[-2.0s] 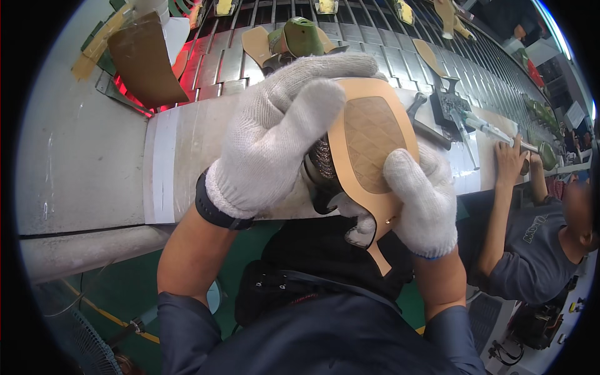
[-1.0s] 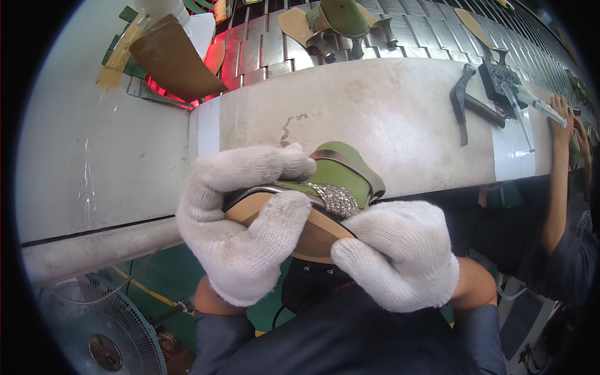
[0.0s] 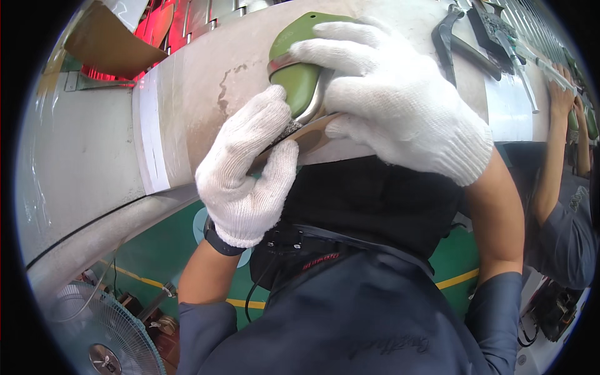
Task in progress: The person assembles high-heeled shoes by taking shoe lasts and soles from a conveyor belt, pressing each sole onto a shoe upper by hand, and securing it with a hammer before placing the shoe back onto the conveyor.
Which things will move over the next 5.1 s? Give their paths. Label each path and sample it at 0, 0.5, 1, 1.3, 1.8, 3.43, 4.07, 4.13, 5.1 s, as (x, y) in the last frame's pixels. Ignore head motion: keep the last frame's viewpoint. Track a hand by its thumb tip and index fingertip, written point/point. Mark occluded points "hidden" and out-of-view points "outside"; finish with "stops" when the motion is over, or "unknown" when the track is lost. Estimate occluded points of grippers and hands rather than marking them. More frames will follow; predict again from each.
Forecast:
green shoe upper on last with rhinestone strap: (300, 70) (311, 51) (273, 110) (234, 117) (232, 116) (327, 115) (295, 104) (306, 78) (328, 91)
tan sole with silver heel: (307, 138) (347, 103) (318, 137) (262, 166) (259, 168) (355, 103) (323, 90) (323, 90) (323, 150)
left hand: (286, 140)/(283, 107) (310, 94)/(298, 78) (302, 72)/(305, 22) (185, 81)/(265, 68) (164, 82)/(270, 60) outside/(319, 0) (291, 62)/(272, 31) (292, 109)/(258, 57) (342, 157)/(314, 97)
right hand: (339, 126)/(319, 90) (377, 86)/(373, 68) (345, 117)/(331, 26) (323, 201)/(256, 156) (297, 160)/(244, 135) (330, 90)/(331, 34) (333, 102)/(333, 45) (351, 109)/(348, 42) (357, 108)/(351, 60)

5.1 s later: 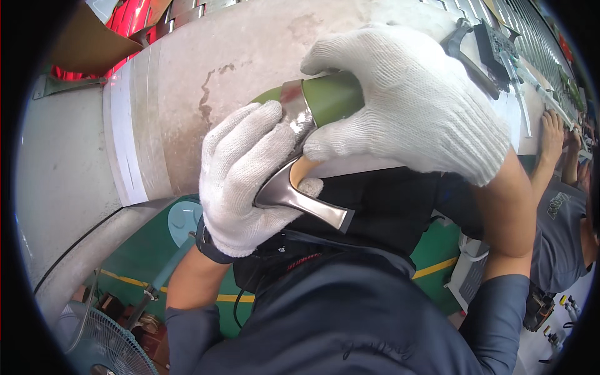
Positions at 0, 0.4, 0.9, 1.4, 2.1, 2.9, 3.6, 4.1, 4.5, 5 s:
green shoe upper on last with rhinestone strap: (307, 108) (327, 110) (348, 102) (356, 113) (368, 108) (370, 107) (329, 114) (337, 105) (355, 96) (357, 110)
tan sole with silver heel: (300, 173) (334, 151) (376, 109) (375, 122) (389, 105) (389, 114) (332, 149) (352, 139) (375, 107) (416, 111)
black cobbler's hammer: (464, 54) (464, 54) (442, 107) (466, 125) (474, 51) (363, 239) (378, 227) (379, 229) (482, 85) (457, 97)
left hand: (319, 176)/(292, 120) (319, 199)/(297, 112) (346, 139)/(370, 37) (345, 149)/(376, 46) (353, 153)/(373, 49) (338, 138)/(374, 46) (302, 134)/(309, 77) (304, 116)/(314, 64) (370, 125)/(357, 55) (409, 144)/(475, 6)
right hand: (337, 128)/(335, 72) (377, 60)/(381, 11) (440, 88)/(438, 59) (434, 111)/(407, 84) (442, 43)/(423, 27) (336, 198)/(351, 171) (337, 203)/(345, 174) (325, 198)/(331, 172) (440, 66)/(420, 55) (437, 75)/(414, 66)

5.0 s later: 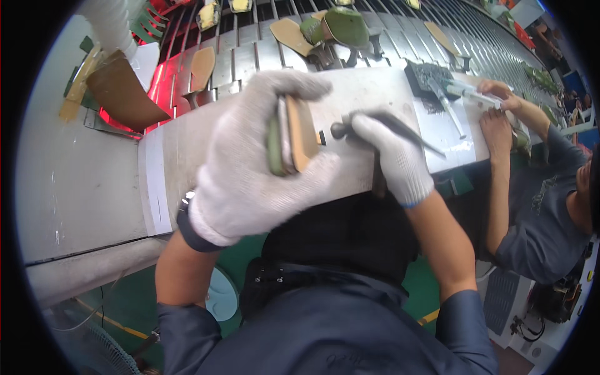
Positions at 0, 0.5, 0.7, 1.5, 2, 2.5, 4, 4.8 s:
green shoe upper on last with rhinestone strap: (277, 141) (318, 202) (266, 169) (253, 164) (258, 164) (257, 164) (279, 183) (292, 183)
tan sole with silver heel: (303, 136) (332, 209) (304, 140) (286, 159) (291, 166) (289, 170) (295, 171) (318, 196)
black cobbler's hammer: (382, 129) (420, 180) (410, 242) (375, 247) (359, 221) (355, 166) (316, 110) (362, 164)
left hand: (312, 154)/(313, 82) (353, 199)/(329, 115) (343, 228)/(338, 170) (293, 193)/(282, 170) (298, 195)/(290, 185) (301, 200)/(284, 189) (276, 205)/(257, 117) (289, 194)/(300, 152)
right hand: (359, 119)/(348, 118) (367, 216)/(365, 143) (350, 264)/(330, 207) (332, 249)/(326, 214) (319, 228)/(316, 195) (324, 166)/(321, 150) (292, 75)/(291, 90) (366, 125)/(347, 135)

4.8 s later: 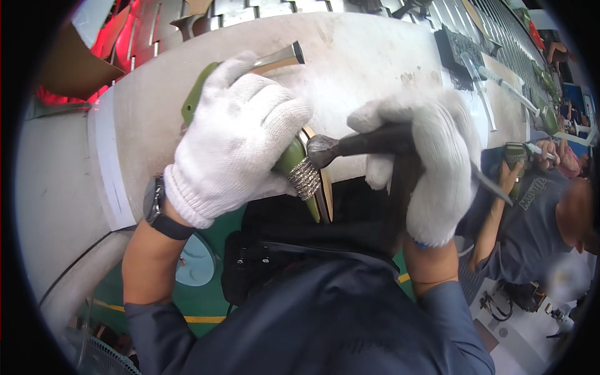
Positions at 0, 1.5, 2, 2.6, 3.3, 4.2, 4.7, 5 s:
green shoe upper on last with rhinestone strap: (286, 150) outside stops
tan sole with silver heel: (321, 169) outside stops
black cobbler's hammer: (398, 145) (419, 84) stops
green shoe upper on last with rhinestone strap: hidden hidden hidden outside (279, 76) (165, 146) (134, 99) (272, 169)
tan sole with silver heel: hidden hidden outside outside (377, 19) (299, 70) (323, 71) (342, 81)
left hand: (284, 167)/(308, 115) (320, 66)/(317, 46) (339, 85)/(344, 57) (323, 104)/(317, 73) (275, 62)/(282, 8) (138, 158)/(161, 101) (183, 135)/(168, 85) (292, 192)/(324, 183)
right hand: (429, 103)/(388, 105) outside outside outside outside/(335, 15) (313, 85)/(305, 130) (340, 135)/(350, 103) (373, 150)/(377, 135)

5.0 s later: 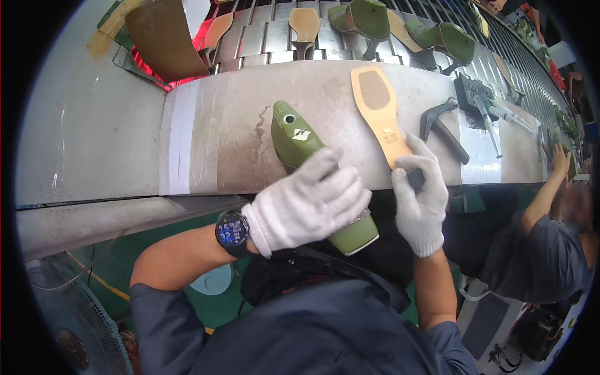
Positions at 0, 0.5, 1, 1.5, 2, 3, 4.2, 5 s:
green shoe upper on last with rhinestone strap: (321, 176) (330, 166) (315, 114) (337, 137) (340, 153) (351, 156) (335, 201) (337, 149)
tan sole with silver heel: (381, 117) (392, 185) (381, 219) (356, 210) (366, 222) (422, 175) (320, 271) (308, 196)
left hand: (333, 196)/(360, 191) (352, 199)/(379, 173) (314, 78)/(321, 19) (378, 288)/(377, 82) (395, 258)/(397, 112) (390, 35)/(424, 52) (295, 218)/(266, 197) (272, 177)/(281, 152)
right hand: (399, 173)/(403, 161) (388, 198)/(378, 192) (370, 243)/(345, 233) (345, 235)/(328, 232) (350, 246)/(334, 248) (427, 175)/(383, 163) (308, 288)/(316, 270) (332, 206)/(344, 200)

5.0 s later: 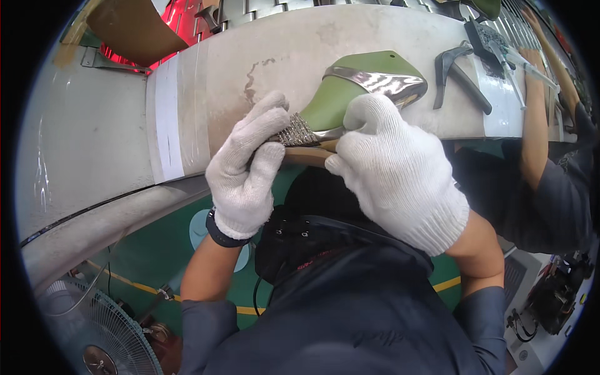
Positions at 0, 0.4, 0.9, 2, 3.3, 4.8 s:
green shoe upper on last with rhinestone strap: (342, 98) (353, 97) (357, 89) (333, 91) (350, 107) (347, 123)
tan sole with silver heel: (314, 155) (337, 158) (341, 145) (358, 122) (381, 119) (381, 128)
left hand: (270, 138)/(277, 109) (309, 148)/(316, 115) (333, 150)/(326, 125) (318, 10)/(361, 34) (363, 17)/(376, 1) (399, 15)/(396, 20)
right hand: (344, 163)/(357, 156) (365, 151)/(368, 133) (365, 150)/(370, 136) (385, 119)/(361, 72) (380, 41)/(385, 32) (362, 99)/(392, 81)

